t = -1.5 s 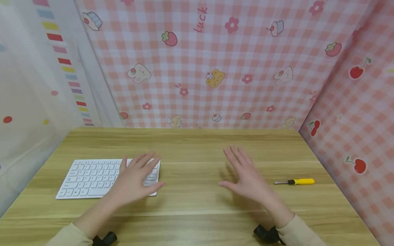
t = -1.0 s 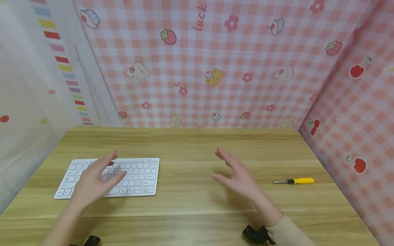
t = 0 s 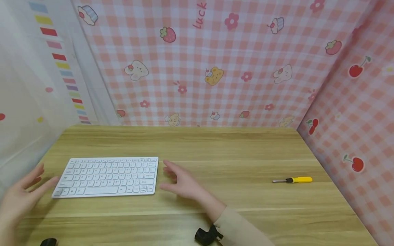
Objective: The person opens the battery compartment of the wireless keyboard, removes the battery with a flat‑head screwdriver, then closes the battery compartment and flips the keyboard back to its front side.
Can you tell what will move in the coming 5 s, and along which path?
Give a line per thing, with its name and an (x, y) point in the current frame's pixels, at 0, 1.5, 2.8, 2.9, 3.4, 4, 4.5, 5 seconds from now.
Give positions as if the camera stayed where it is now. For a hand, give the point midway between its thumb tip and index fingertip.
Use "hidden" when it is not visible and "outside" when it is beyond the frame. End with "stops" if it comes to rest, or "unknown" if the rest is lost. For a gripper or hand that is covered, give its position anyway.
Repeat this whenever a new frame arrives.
white wireless keyboard: (107, 177) (122, 176) (176, 171) (180, 172) (191, 175) stops
left hand: (56, 170) (86, 174) (137, 169) (141, 169) (153, 170) stops
right hand: (162, 170) (167, 166) (216, 162) (219, 162) (229, 165) stops

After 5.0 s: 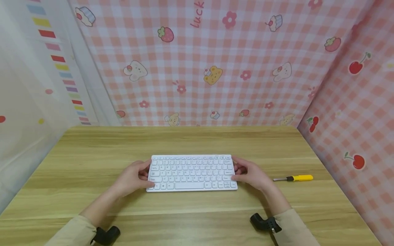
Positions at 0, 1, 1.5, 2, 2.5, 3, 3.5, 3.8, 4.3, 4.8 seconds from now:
white wireless keyboard: (191, 173) (190, 172) (190, 172) (190, 172) (190, 172) (190, 170) (193, 161) (193, 154) (193, 147) (195, 144)
left hand: (155, 169) (191, 166) (218, 170) (230, 171) (231, 172) (233, 167) (233, 149) (228, 138) (219, 123) (211, 115)
right hand: (229, 165) (228, 164) (229, 165) (237, 164) (244, 162) (248, 159) (238, 158) (237, 155) (228, 154) (218, 156)

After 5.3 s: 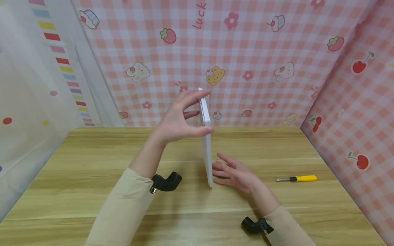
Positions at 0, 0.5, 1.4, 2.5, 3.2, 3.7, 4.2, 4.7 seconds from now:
white wireless keyboard: (206, 140) (209, 136) (208, 142) (202, 157) (200, 173) (198, 174) stops
small white battery cover: hidden hidden (236, 142) (232, 142) (228, 156) (225, 157) stops
left hand: (209, 111) (203, 106) (176, 126) (163, 150) (162, 167) (160, 170) stops
right hand: (217, 158) (219, 159) (240, 152) (241, 155) (237, 165) (234, 165) stops

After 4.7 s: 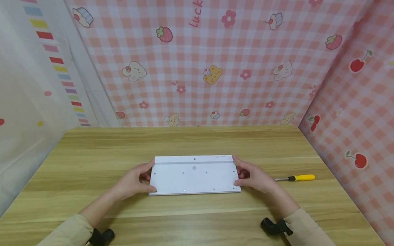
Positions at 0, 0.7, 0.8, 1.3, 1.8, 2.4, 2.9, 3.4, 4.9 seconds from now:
left hand: (157, 171) (158, 171) (158, 172) (159, 167) (174, 157) (191, 151) (194, 154) (195, 157) (196, 159)
right hand: (231, 166) (231, 168) (231, 168) (231, 166) (232, 165) (229, 160) (222, 157) stops

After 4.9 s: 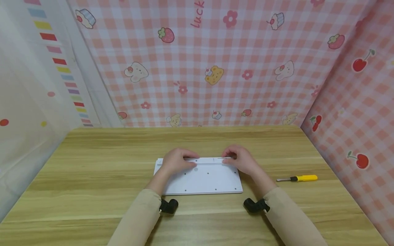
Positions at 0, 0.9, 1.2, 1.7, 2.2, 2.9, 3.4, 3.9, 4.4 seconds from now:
small white battery cover: (222, 159) (242, 156) (251, 158) stops
right hand: (220, 157) (240, 154) (248, 155) (249, 156) (251, 155) (264, 158) (280, 169) (286, 173) (292, 175)

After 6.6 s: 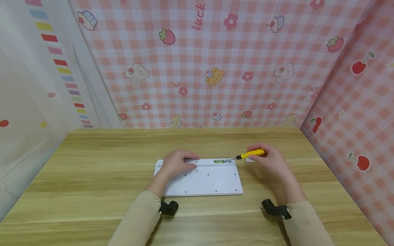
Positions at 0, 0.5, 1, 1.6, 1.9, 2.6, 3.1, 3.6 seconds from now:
yellow-handled screwdriver: (244, 155) (239, 150) (235, 149) (235, 150) (239, 150) (242, 152) (241, 152) (231, 151)
right hand: (245, 151) (239, 144) (232, 144) (232, 144) (237, 144) (242, 145) (241, 145) (227, 147)

